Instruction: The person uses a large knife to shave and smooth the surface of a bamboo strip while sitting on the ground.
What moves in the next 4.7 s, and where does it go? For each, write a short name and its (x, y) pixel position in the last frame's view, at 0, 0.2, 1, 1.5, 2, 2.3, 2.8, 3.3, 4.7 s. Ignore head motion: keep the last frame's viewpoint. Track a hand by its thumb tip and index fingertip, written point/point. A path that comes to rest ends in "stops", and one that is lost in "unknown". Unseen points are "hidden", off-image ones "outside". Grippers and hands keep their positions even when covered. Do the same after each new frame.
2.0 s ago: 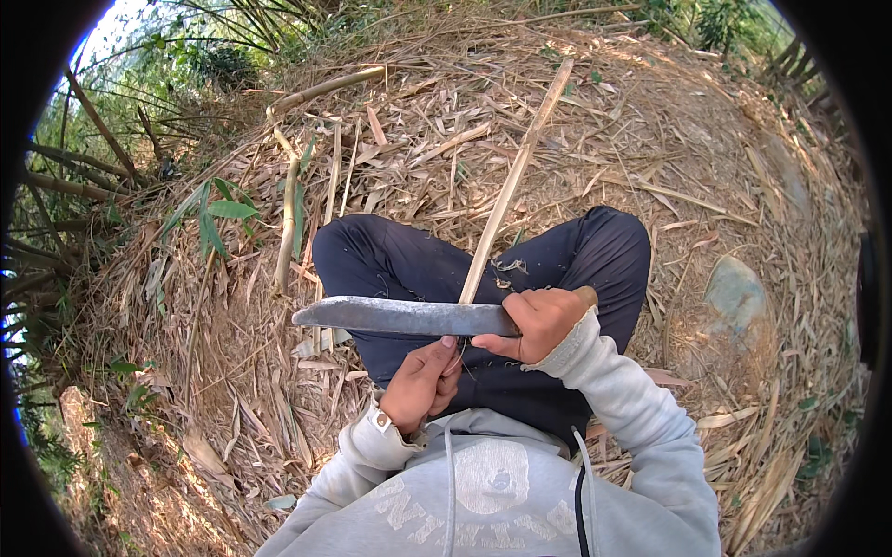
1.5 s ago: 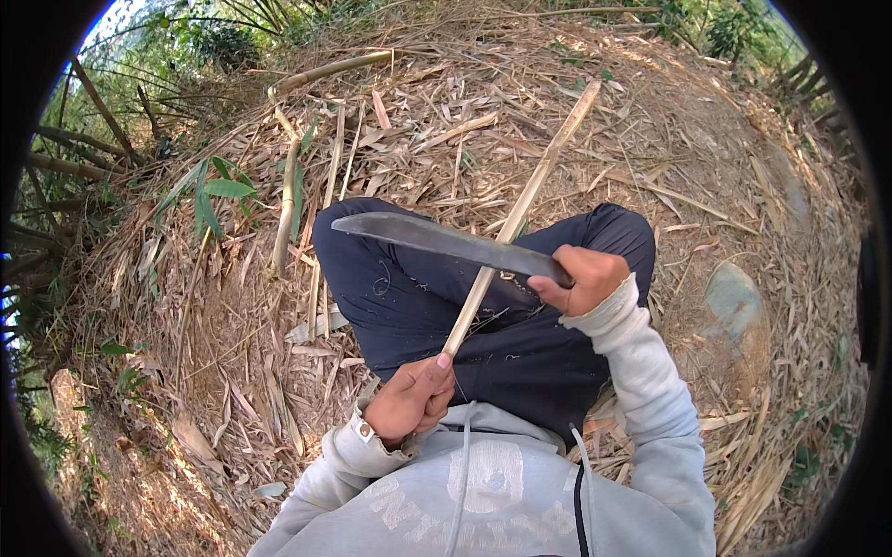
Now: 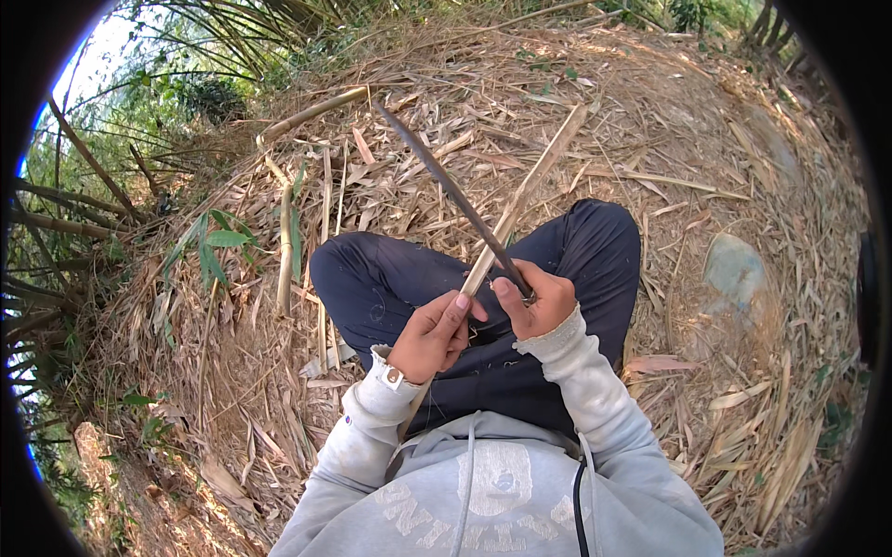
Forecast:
large steel knife: (457, 196) (423, 281) (476, 221) (444, 293) (420, 244) (439, 267) (426, 282) (422, 214) (462, 191)
long pale bamboo strip: (477, 276) (482, 273) (492, 286) (471, 269) (451, 289) (450, 299) (441, 299) (441, 274) (460, 269)
left hand: (461, 293)/(481, 319) (461, 300)/(476, 327) (477, 320)/(479, 353) (456, 310)/(459, 342) (436, 312)/(437, 347) (439, 316)/(444, 352) (432, 306)/(438, 337) (434, 292)/(441, 325) (451, 317)/(462, 341)
right hand: (493, 281)/(507, 275) (488, 321)/(519, 305) (534, 261)/(578, 261) (501, 305)/(545, 284) (487, 290)/(539, 277) (497, 287)/(550, 269) (484, 298)/(528, 280) (488, 250)/(531, 242) (516, 223)/(561, 219)

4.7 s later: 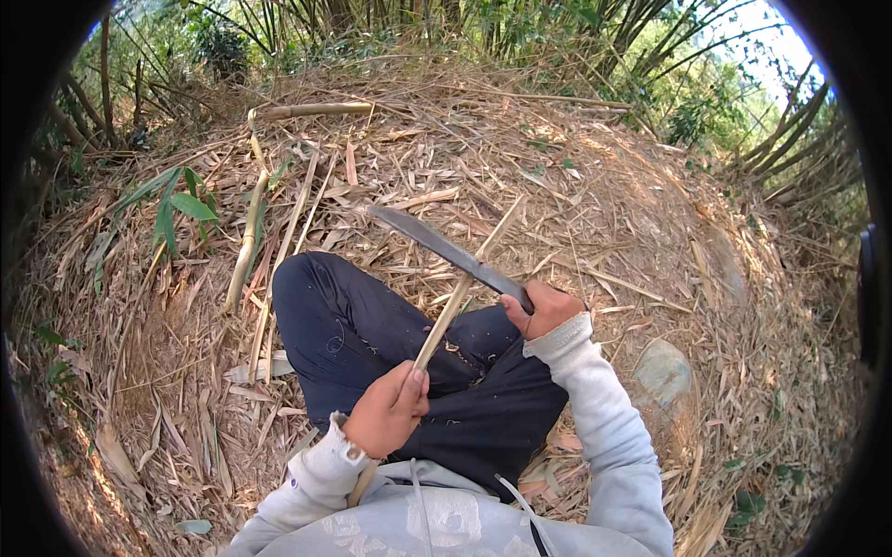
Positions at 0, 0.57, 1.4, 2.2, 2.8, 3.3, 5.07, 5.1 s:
large steel knife: (453, 255) (411, 233) (516, 240) (403, 333) (390, 350) (549, 198) (357, 363) (355, 365)
long pale bamboo strip: (438, 331) (409, 340) (449, 308) (458, 310) (459, 316) (478, 321) (451, 322) (451, 323)
left hand: (419, 375)/(423, 399) (411, 362)/(413, 369) (402, 374)/(383, 341) (391, 389)/(390, 451) (388, 399)/(385, 459) (397, 411)/(389, 471) (418, 376)/(423, 376) (418, 376)/(422, 377)
right hand: (495, 301)/(534, 307) (417, 314)/(430, 323) (474, 276)/(445, 270) (485, 353)/(518, 336) (460, 376)/(508, 347) (557, 275)/(571, 290) (427, 406)/(468, 386) (426, 407)/(467, 386)

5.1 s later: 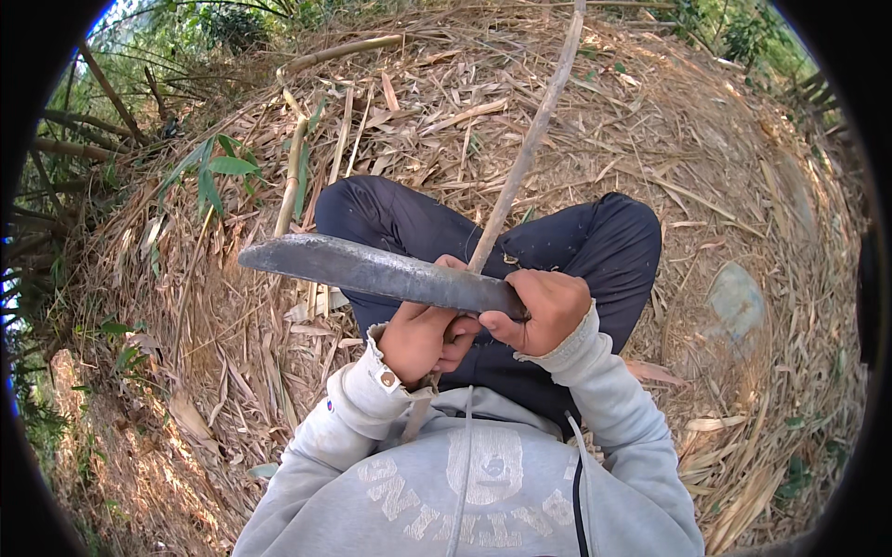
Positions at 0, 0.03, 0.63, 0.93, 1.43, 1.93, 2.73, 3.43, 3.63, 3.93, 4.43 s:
large steel knife: (397, 277) (395, 280) (396, 303) (413, 285) (498, 149) (512, 147) (408, 300) (481, 232) (567, 137) (519, 178) (485, 223)
long pale bamboo strip: (496, 223) (496, 224) (497, 226) (509, 225) (520, 229) (522, 226) (525, 194) (528, 203) (532, 225) (524, 220) (527, 207)
left hand: (463, 286)/(469, 286) (462, 286)/(467, 287) (455, 296)/(466, 313) (453, 304)/(465, 329) (434, 332)/(437, 356) (422, 344)/(422, 366) (436, 323)/(447, 346) (422, 333)/(425, 360) (415, 360)/(413, 382) (407, 357)/(409, 381) (393, 367)/(397, 389)
right hand: (474, 319)/(523, 297) (473, 320)/(522, 297) (477, 329)/(534, 298) (494, 311)/(549, 280) (561, 235)/(593, 242) (574, 228)/(599, 235) (479, 336)/(529, 317) (552, 270)/(592, 264) (600, 219)/(623, 237) (581, 240)/(606, 245) (559, 259)/(596, 247)

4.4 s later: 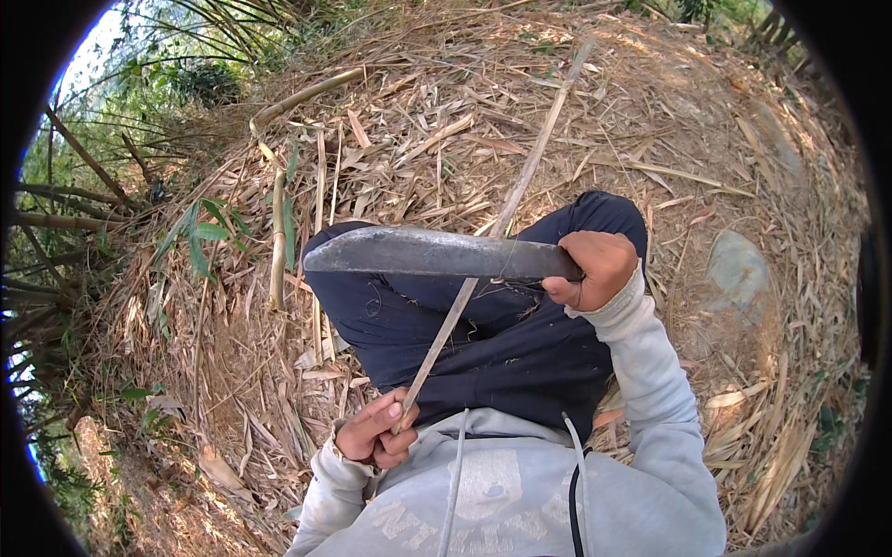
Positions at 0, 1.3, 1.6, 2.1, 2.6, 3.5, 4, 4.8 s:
large steel knife: (457, 256) (425, 261) (486, 190) (445, 197) (377, 305) (407, 249) (400, 304) (458, 195)
long pale bamboo strip: (498, 230) (500, 238) (463, 239) (438, 239) (453, 230) (469, 230) (458, 239) (466, 242)
left hand: (394, 405)/(402, 425) (422, 391)/(421, 416) (421, 390)/(418, 424) (408, 360)/(433, 385) (428, 301)/(441, 317) (424, 333)/(435, 362) (413, 340)/(422, 368) (406, 363)/(412, 389)
right hand: (534, 279)/(572, 256) (491, 289)/(533, 271) (537, 231)/(571, 235) (510, 249)/(555, 246) (454, 335)/(498, 308) (480, 290)/(531, 276) (466, 322)/(527, 299) (514, 241)/(550, 246)

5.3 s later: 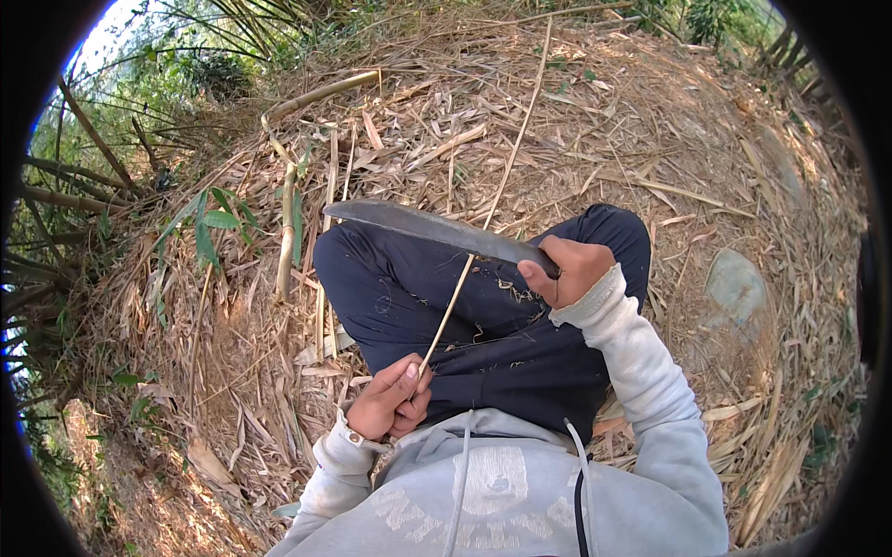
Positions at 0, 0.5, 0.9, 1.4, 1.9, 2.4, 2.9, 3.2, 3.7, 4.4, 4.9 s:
large steel knife: (449, 233) (522, 143) (536, 128) (495, 175) (637, 119) (552, 177) (655, 185) (656, 157) (424, 271) (421, 317) (443, 278)
long pale bamboo strip: (485, 227) (515, 223) (521, 219) (508, 209) (415, 199) (355, 156) (348, 210) (404, 305) (451, 299) (465, 292) (459, 308)
left hand: (414, 363)/(418, 390) (412, 380)/(415, 409) (405, 384)/(409, 411) (400, 390)/(406, 415) (383, 332)/(394, 349) (376, 183)/(401, 177) (338, 251)/(300, 197) (387, 317)/(371, 330) (453, 300)/(463, 328) (460, 330)/(462, 359) (456, 332)/(461, 365)
right hand: (524, 256)/(558, 261) (586, 195)/(615, 214) (591, 195)/(622, 216) (576, 213)/(608, 225) (631, 187)/(630, 205) (493, 283)/(520, 293) (595, 274)/(622, 275) (615, 219)/(633, 228) (473, 328)/(508, 303) (479, 336)/(515, 313) (503, 303)/(540, 285)

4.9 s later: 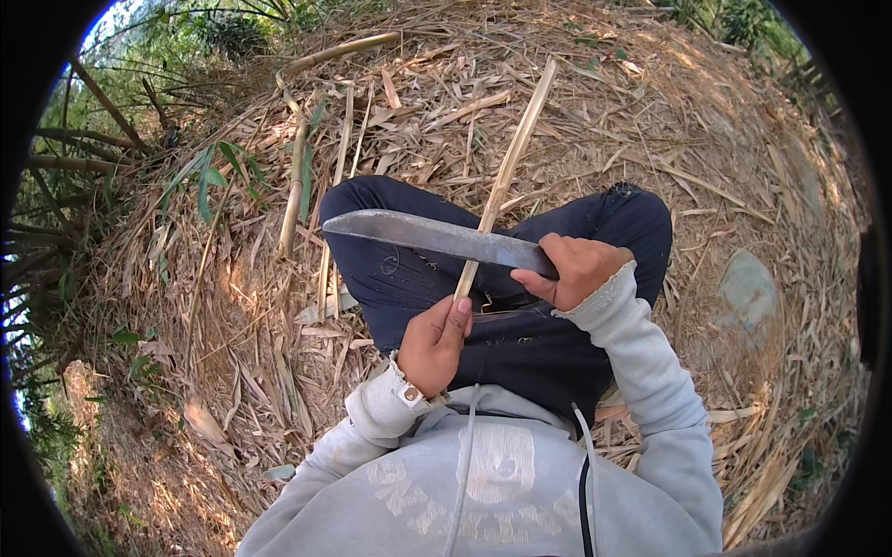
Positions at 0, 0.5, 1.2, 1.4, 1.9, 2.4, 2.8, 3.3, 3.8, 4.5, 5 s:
large steel knife: (453, 241) (435, 261) (459, 196) (423, 261) (474, 166) (452, 225) (538, 115) (453, 214) (430, 259) (443, 248) (474, 185)
long pale bamboo strip: (468, 274) (478, 236) (472, 261) (480, 240) (476, 263) (473, 268) (463, 273) (470, 277) (454, 292) (454, 283) (460, 282)
left hand: (463, 299)/(465, 335) (444, 285)/(467, 312) (444, 310)/(443, 341) (445, 305)/(447, 339) (443, 314)/(443, 349) (438, 325)/(436, 359) (433, 315)/(444, 344) (451, 315)/(456, 341) (450, 320)/(457, 336) (447, 324)/(453, 335) (450, 333)/(456, 344)
right hand: (515, 273)/(556, 258) (497, 295)/(541, 271) (527, 239)/(565, 226) (496, 288)/(543, 270) (526, 238)/(564, 227) (528, 251)/(569, 242) (573, 180)/(596, 202) (511, 262)/(551, 260) (489, 297)/(530, 280) (505, 275)/(543, 265) (531, 234)/(565, 239)

